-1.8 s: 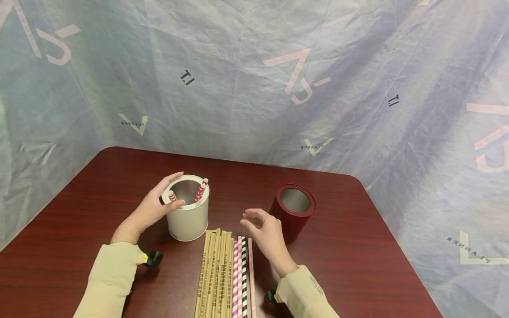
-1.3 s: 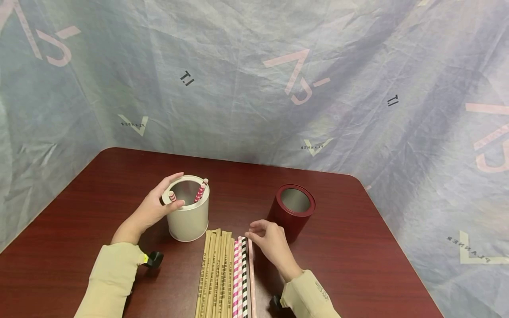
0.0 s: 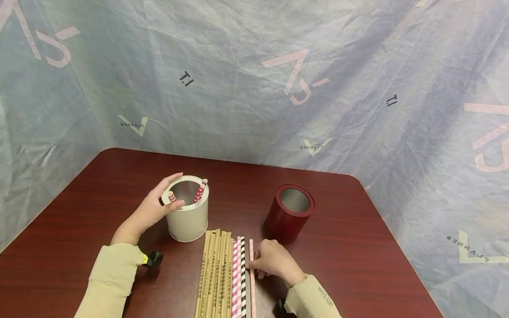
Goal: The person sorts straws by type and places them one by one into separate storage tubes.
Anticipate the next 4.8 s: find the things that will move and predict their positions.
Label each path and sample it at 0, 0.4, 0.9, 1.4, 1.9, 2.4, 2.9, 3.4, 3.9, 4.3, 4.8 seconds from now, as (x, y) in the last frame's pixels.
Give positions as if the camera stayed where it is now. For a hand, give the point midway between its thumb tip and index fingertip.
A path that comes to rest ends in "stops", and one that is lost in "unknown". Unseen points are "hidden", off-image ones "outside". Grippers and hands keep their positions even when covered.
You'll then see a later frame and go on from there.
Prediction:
pale pink paper straw: (253, 278) (255, 277) (254, 271) (253, 257) (251, 236) (253, 220) (256, 206) (245, 191) (228, 184) (219, 184) (206, 185)
right hand: (252, 270) (253, 265) (250, 258) (248, 245) (247, 227) (249, 217) (252, 209) (240, 191) (222, 182) (213, 186) (203, 187)

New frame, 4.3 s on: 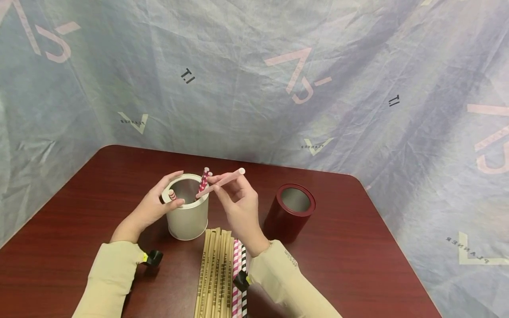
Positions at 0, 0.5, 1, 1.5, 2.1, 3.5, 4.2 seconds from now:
pale pink paper straw: (220, 183) (207, 183) (204, 187) stops
right hand: (214, 184) (203, 186) (199, 186) (200, 187) (227, 192) (241, 237) (242, 270)

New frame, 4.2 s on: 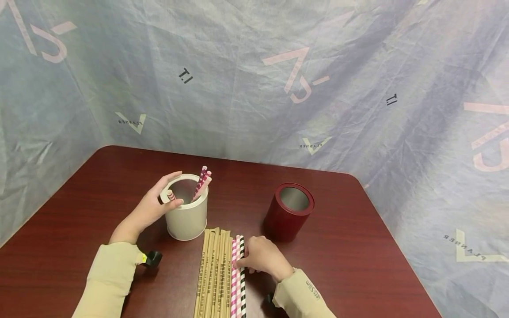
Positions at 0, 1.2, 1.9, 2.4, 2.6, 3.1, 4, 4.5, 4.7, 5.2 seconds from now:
black and white striped straw: (243, 276) (243, 277) (252, 251) (252, 231) (251, 226) (249, 208) (240, 186) (224, 183) (221, 181) (211, 184)
right hand: (242, 270) (240, 268) (247, 235) (250, 215) (250, 212) (249, 202) (244, 184) (221, 180) (216, 179) (204, 183)

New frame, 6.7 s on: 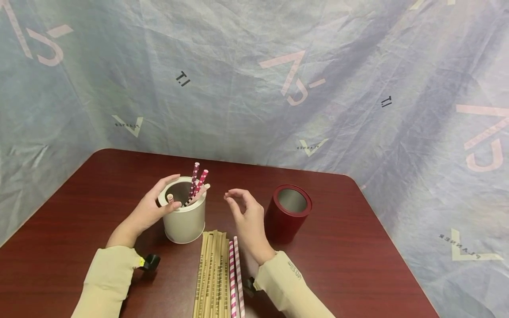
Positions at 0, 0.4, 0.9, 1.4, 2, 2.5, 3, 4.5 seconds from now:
right hand: (227, 196) (232, 203) (233, 217) (235, 232) (237, 263) (239, 272) (235, 273) (240, 255)

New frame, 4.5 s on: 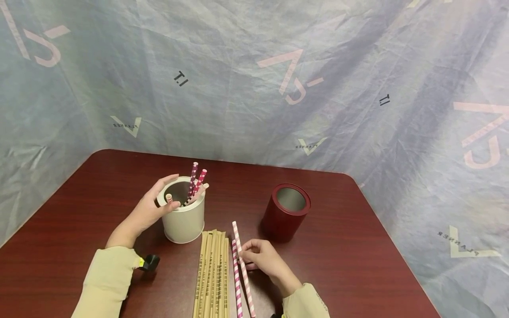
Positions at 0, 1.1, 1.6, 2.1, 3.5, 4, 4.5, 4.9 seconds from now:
light pink and white striped straw: (243, 269) (245, 246) (247, 231) (250, 214) (203, 185) (195, 197) stops
right hand: (239, 254) (243, 234) (245, 224) (247, 212) (199, 183) (196, 185) (200, 185) (213, 187)

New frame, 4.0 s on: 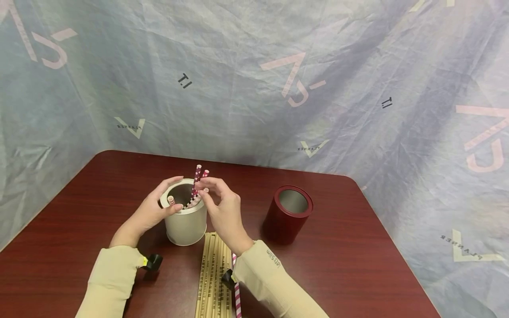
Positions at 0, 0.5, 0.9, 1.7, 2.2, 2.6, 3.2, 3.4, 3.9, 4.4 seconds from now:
right hand: (199, 186) (204, 186) (216, 188) (232, 199) (235, 212) (235, 224) (234, 245) (234, 254) (232, 271) (231, 272)

